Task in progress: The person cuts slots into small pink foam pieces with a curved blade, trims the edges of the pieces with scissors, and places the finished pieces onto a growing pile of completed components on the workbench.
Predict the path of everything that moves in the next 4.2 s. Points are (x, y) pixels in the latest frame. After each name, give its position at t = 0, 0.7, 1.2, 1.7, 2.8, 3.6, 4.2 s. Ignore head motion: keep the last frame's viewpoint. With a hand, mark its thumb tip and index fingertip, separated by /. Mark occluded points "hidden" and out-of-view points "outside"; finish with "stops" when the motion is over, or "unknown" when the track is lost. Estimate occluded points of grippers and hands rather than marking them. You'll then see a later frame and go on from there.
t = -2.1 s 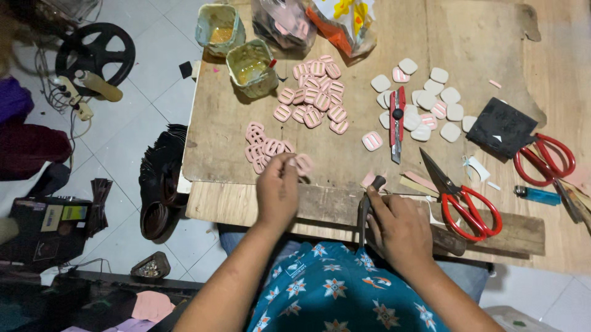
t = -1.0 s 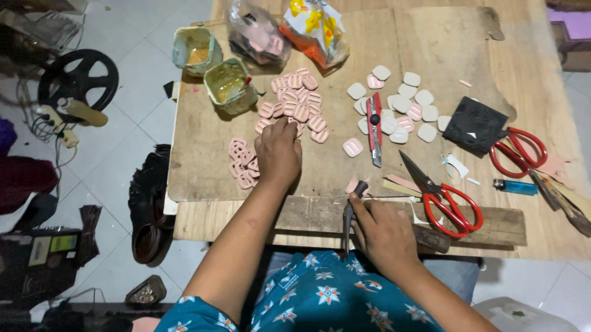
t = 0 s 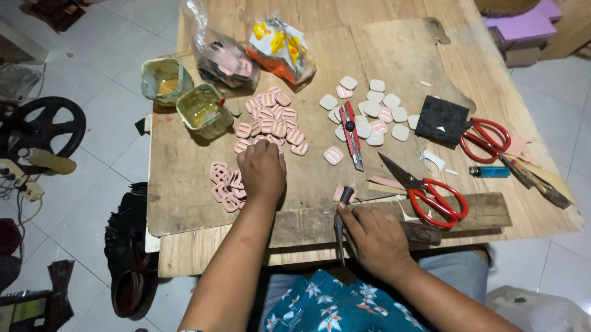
pink slotted buckle piece: hidden (278, 143) (307, 184) (304, 182) (310, 193) (320, 194) (319, 199)
red-handled scissors with black blades: (416, 186) (416, 186) (416, 186) (416, 186) (415, 185) (371, 246) (370, 250)
cobbler's hammer with curved head and wooden handle: (345, 224) (343, 226) (343, 227) (343, 227) (363, 227) stops
left hand: (284, 152)/(278, 149) (280, 152)/(278, 137) (300, 185)/(298, 172) (303, 191)/(301, 171) (304, 195)/(302, 184) (310, 195)/(310, 187) (309, 202)/(311, 193)
right hand: (349, 233)/(341, 203) (345, 233)/(340, 203) (345, 233)/(341, 205) (342, 235)/(339, 205) (420, 198)/(429, 177) (389, 263)/(365, 263) (381, 267)/(364, 267)

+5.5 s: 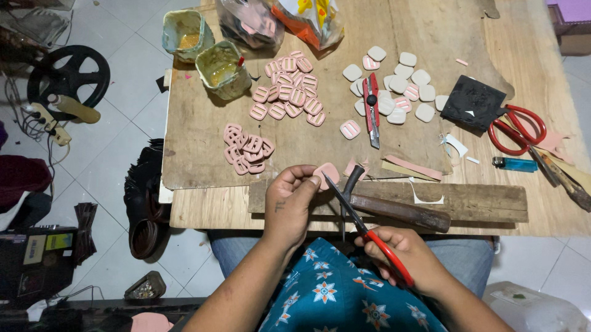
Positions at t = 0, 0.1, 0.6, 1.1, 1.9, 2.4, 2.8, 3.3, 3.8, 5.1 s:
left hand: (315, 178)/(319, 172) (314, 177)/(318, 170) (314, 178)/(317, 169) (315, 174)/(321, 168) (320, 179)/(322, 169) (311, 174)/(322, 181) (313, 175)/(323, 184) (314, 172)/(322, 175) (317, 179)/(314, 162) (318, 185)/(315, 170)
right hand: (366, 244)/(358, 246) (365, 244)/(357, 246) (365, 244)/(359, 248) (371, 246)/(360, 245) (375, 249)/(361, 245) (380, 248)/(362, 251) (372, 249)/(362, 249) (372, 254)/(371, 255) (365, 257)/(370, 244) (365, 256)/(373, 236)

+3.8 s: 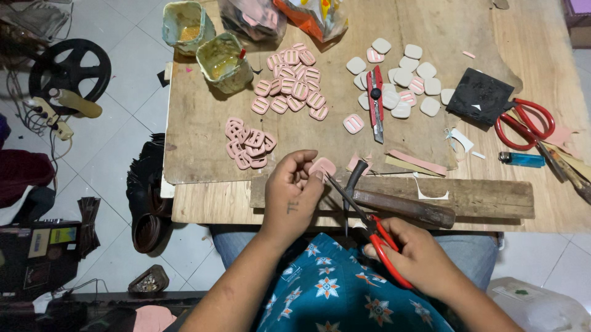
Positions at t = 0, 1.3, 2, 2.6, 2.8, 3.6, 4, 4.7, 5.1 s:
pink slotted buckle piece: (322, 169) (325, 178) (330, 171) (334, 174) (334, 173) (332, 173) (327, 177) (328, 180) (324, 174)
left hand: (320, 172)/(317, 155) (320, 179)/(317, 164) (323, 175)/(323, 165) (319, 175)/(327, 176) (319, 175)/(326, 177) (318, 175)/(325, 176) (314, 173)/(323, 173) (316, 175)/(325, 177) (323, 179)/(324, 165)
right hand: (368, 251)/(373, 239) (368, 250)/(376, 231) (383, 248)/(365, 240) (380, 243)/(366, 243) (377, 240)/(364, 244) (374, 247)/(369, 246) (381, 245)/(367, 247) (376, 249)/(376, 252) (376, 256)/(367, 247)

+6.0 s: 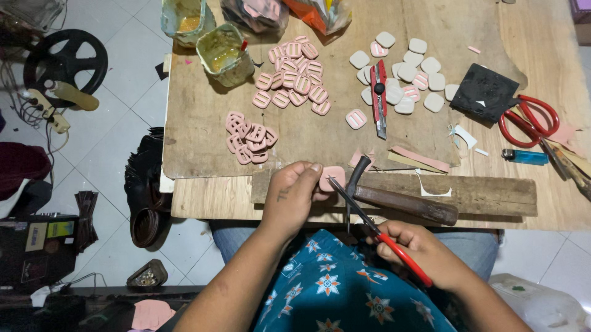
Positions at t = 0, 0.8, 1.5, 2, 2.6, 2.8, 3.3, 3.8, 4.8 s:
pink slotted buckle piece: (332, 178) (329, 177) (322, 177) (331, 176) (341, 179) (344, 183) (348, 195) (355, 212) (359, 204)
red-handled scissors with black blades: (376, 230) (375, 233) (444, 158) stops
cobbler's hammer with curved head and wooden handle: (378, 198) (378, 198) (378, 198) (375, 195) (394, 215) (385, 232) (381, 238) (399, 247) (403, 210)
left hand: (317, 167)/(328, 178) (315, 165)/(327, 173) (314, 181)/(315, 169) (321, 181)/(322, 166) (329, 182)/(328, 173) (336, 188)/(336, 181) (338, 196)/(342, 191) (342, 210)/(346, 205) (350, 204)/(351, 198)
right hand: (378, 249)/(371, 246) (374, 254)/(379, 254) (449, 175)/(464, 161) (395, 207)/(403, 187) (389, 232)/(388, 204) (380, 227)/(371, 199) (367, 237)/(361, 203) (365, 247)/(373, 224) (377, 215)/(380, 200)

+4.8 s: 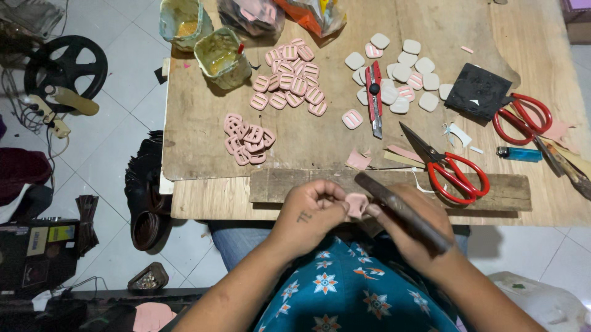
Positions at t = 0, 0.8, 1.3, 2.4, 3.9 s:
pink slotted buckle piece: (356, 205) (354, 214) (339, 186) stops
cobbler's hammer with curved head and wooden handle: (399, 209) (395, 247) (403, 214) (370, 196) (377, 202)
left hand: (346, 204)/(348, 198) (341, 209)/(343, 210) (336, 201)/(338, 194) (333, 204)/(329, 185) (346, 205)/(337, 191)
right hand: (373, 215)/(375, 200) (357, 241)/(371, 233) (386, 219)/(395, 204) (363, 213)/(357, 189) (375, 215)/(368, 195)

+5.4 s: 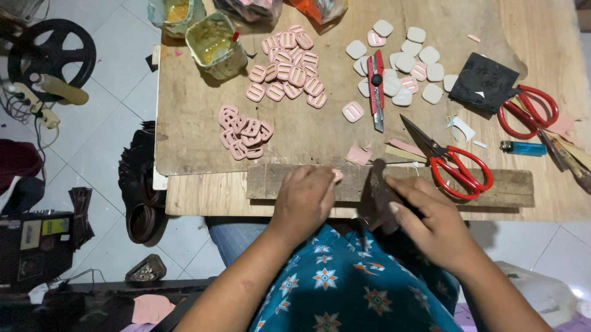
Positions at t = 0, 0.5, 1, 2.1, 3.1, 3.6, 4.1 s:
pink slotted buckle piece: (337, 175) (338, 178) (346, 189) (344, 189) (339, 199) (346, 202) (337, 200)
cobbler's hammer with curved head and wooden handle: (380, 196) (393, 219) (385, 224) (368, 239) (383, 212) (368, 242) (380, 223)
left hand: (332, 185)/(332, 171) (330, 182)/(332, 174) (339, 195)/(343, 183) (333, 192)/(338, 187) (332, 199)/(340, 192) (337, 203)/(346, 196) (327, 199)/(336, 192)
right hand: (396, 210)/(389, 180) (378, 224)/(377, 189) (370, 229)/(364, 195) (361, 237)/(350, 201) (367, 222)/(363, 200) (358, 238)/(351, 204) (360, 227)/(359, 204)

